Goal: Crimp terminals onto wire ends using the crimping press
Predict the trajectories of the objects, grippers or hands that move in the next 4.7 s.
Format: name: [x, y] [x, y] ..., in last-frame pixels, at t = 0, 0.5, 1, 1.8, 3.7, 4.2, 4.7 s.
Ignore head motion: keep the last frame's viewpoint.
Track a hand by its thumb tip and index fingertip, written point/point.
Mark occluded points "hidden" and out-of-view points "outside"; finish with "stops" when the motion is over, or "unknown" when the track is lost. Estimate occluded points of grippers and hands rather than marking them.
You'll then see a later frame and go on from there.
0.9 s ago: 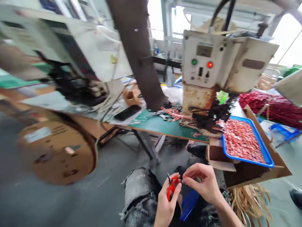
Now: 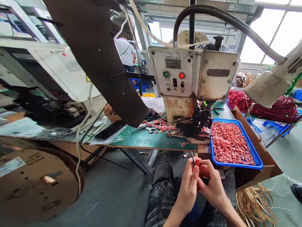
red-handled scissors: [195, 164] [214, 141] [210, 137] [208, 139] [150, 136] stops
left hand: [196, 166]/[200, 158] [202, 151]/[204, 150] [204, 142]/[206, 139] [214, 141]/[211, 140] [159, 119]/[156, 120] unknown
right hand: [194, 175]/[195, 164] [209, 140]/[210, 143] [203, 135]/[205, 138] [204, 139]/[207, 139] unknown

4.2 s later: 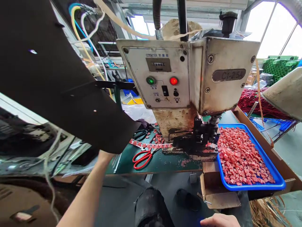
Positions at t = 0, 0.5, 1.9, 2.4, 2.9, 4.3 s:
long silver hex key: hidden hidden hidden [191, 184] [197, 153] [196, 154]
short silver hex key: hidden [135, 210] [220, 196] [206, 200] hidden hidden

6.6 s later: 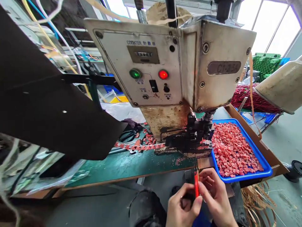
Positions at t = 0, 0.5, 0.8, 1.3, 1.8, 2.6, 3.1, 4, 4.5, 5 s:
red-handled scissors: [197, 184] [217, 171] [210, 164] [208, 162] [208, 160] [209, 164] [220, 153] [212, 146] stops
short silver hex key: hidden hidden hidden [204, 208] [204, 201] [205, 205] [201, 194] stops
left hand: [204, 198]/[200, 195] [206, 182]/[204, 181] unknown
right hand: [196, 184]/[197, 181] [204, 169]/[211, 162] [199, 160]/[207, 159] [200, 157]/[207, 159] [199, 154]/[206, 156] [200, 162]/[205, 159] [212, 146]/[222, 145] [204, 140]/[215, 138] [203, 141]/[217, 140] [203, 139]/[216, 136]

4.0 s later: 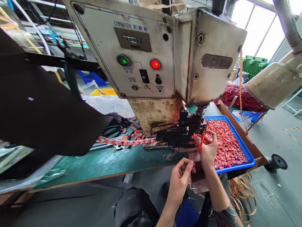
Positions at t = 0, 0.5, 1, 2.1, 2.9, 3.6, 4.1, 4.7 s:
red-handled scissors: [202, 141] [203, 140] [202, 141] [202, 178] [186, 178] [137, 160] stops
long silver hex key: hidden hidden hidden hidden hidden [163, 191] [209, 146] [209, 143]
short silver hex key: [191, 183] [189, 183] [191, 184] hidden hidden hidden [191, 174] [191, 177]
left hand: [195, 160]/[194, 168] [193, 159]/[192, 168] [195, 156]/[193, 165] [141, 153]/[137, 159] [111, 160]/[117, 167] [153, 172]/[158, 184] [194, 153]/[193, 156] [198, 141]/[196, 151]
right hand: [195, 135]/[206, 133] [194, 136]/[207, 135] [194, 134]/[206, 131] [192, 177]/[193, 165] [181, 175]/[179, 172] [163, 189]/[163, 205] [207, 148]/[203, 151] [204, 143]/[201, 144]

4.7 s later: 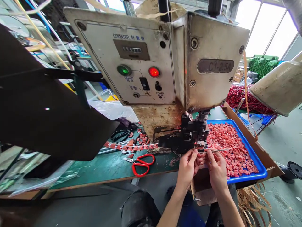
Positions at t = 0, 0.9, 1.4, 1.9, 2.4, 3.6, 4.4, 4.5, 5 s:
long silver hex key: [213, 151] [214, 150] [213, 147] [198, 149] [205, 174] stops
short silver hex key: [193, 188] [194, 189] [195, 193] [195, 196] hidden hidden hidden hidden hidden
left hand: [201, 148]/[200, 158] [202, 146]/[201, 157] [201, 145]/[201, 155] [200, 146]/[197, 158] [207, 193]/[206, 204] [200, 177]/[211, 185] [210, 173]/[217, 183] [210, 173]/[217, 183] [210, 173]/[218, 189]
right hand: [208, 150]/[205, 151] [220, 145]/[216, 149] [216, 143]/[214, 149] [199, 150]/[193, 153] [201, 160]/[204, 170] [200, 162]/[202, 169] [198, 162]/[204, 165] [199, 160]/[198, 163] [197, 162]/[197, 164]

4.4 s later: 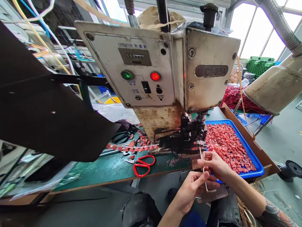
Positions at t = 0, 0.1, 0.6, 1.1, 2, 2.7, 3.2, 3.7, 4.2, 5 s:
long silver hex key: [204, 170] [204, 170] [202, 171] [204, 173] [200, 147] [179, 156] [177, 156] [176, 150] [178, 150] [198, 168]
short silver hex key: hidden hidden hidden [193, 198] [162, 191] hidden hidden hidden hidden hidden
left hand: [209, 171]/[216, 181] [209, 171]/[216, 180] [209, 170]/[217, 186] [188, 169]/[198, 177] [175, 177]/[179, 180] [151, 161]/[157, 161] [159, 142]/[158, 146] [164, 139]/[162, 144] [160, 139]/[159, 143] [162, 176]/[166, 179]
right hand: [197, 160]/[203, 164] [199, 158]/[198, 162] [197, 161]/[197, 163] [197, 163]/[202, 166] [201, 151]/[201, 155] [176, 154]/[178, 144] [175, 150]/[178, 142] [176, 151]/[176, 144] [175, 149]/[176, 144] [195, 162]/[192, 169]

